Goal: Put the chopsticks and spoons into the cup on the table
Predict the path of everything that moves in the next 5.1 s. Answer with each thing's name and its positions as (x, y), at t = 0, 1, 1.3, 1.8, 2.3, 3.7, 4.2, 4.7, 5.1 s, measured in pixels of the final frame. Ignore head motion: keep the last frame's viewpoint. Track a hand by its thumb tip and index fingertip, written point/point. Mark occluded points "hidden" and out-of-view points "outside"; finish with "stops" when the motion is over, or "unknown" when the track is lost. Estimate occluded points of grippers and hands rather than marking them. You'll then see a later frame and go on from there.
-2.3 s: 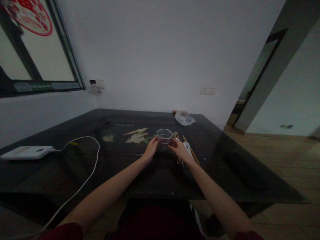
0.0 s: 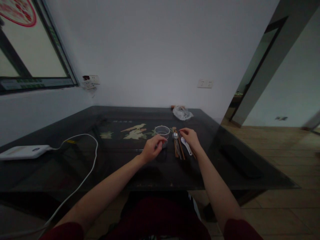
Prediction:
pair of light wooden chopsticks: hidden (191, 144) (191, 143) (192, 140) (186, 131) (172, 131) stops
left hand: (160, 139)/(163, 137) (173, 160)/(180, 161) (174, 160)/(180, 161) (173, 160)/(179, 162) (171, 153)/(175, 154) (171, 150)/(173, 148) (170, 149)/(172, 149) (170, 148)/(170, 147) (169, 147)/(169, 146)
right hand: (180, 133)/(178, 132) (188, 141)/(189, 139) (191, 144)/(190, 140) (193, 143)/(193, 140) (183, 131)/(182, 127) (168, 137)/(167, 135) (168, 137)/(168, 136) stops

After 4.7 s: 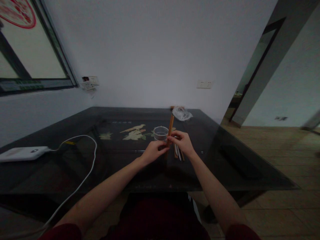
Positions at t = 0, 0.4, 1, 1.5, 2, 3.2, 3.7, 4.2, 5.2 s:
pair of light wooden chopsticks: (170, 131) (170, 131) (169, 131) (169, 131) (172, 132) (161, 122) stops
left hand: (169, 149)/(169, 148) (168, 148)/(168, 147) (168, 148)/(167, 147) (168, 148)/(167, 147) (155, 131)/(155, 131) (163, 143)/(159, 134) stops
right hand: (167, 138)/(168, 138) (167, 137)/(168, 137) (166, 139)/(167, 136) (166, 139)/(166, 138) (170, 135)/(170, 133) (158, 124)/(160, 125) (160, 124)/(161, 126) (159, 123)/(162, 127) (161, 122)/(162, 123)

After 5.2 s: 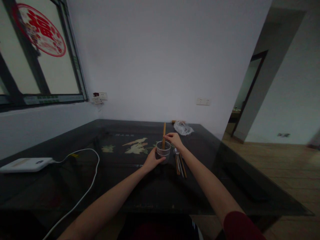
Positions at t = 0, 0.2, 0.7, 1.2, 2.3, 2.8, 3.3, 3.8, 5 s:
left hand: (165, 158)/(161, 148) (165, 158)/(161, 148) (165, 158)/(161, 149) (165, 158)/(161, 148) (164, 158)/(160, 148) (165, 157)/(160, 145) (154, 143)/(152, 136) (178, 179)/(185, 176) (179, 182)/(184, 172)
right hand: (164, 136)/(164, 138) (164, 136)/(164, 138) (164, 137)/(165, 139) (164, 137)/(164, 140) (189, 146)/(187, 149) (188, 151)/(187, 153) (188, 151)/(187, 152) (180, 155)/(181, 157) (178, 158)/(181, 159)

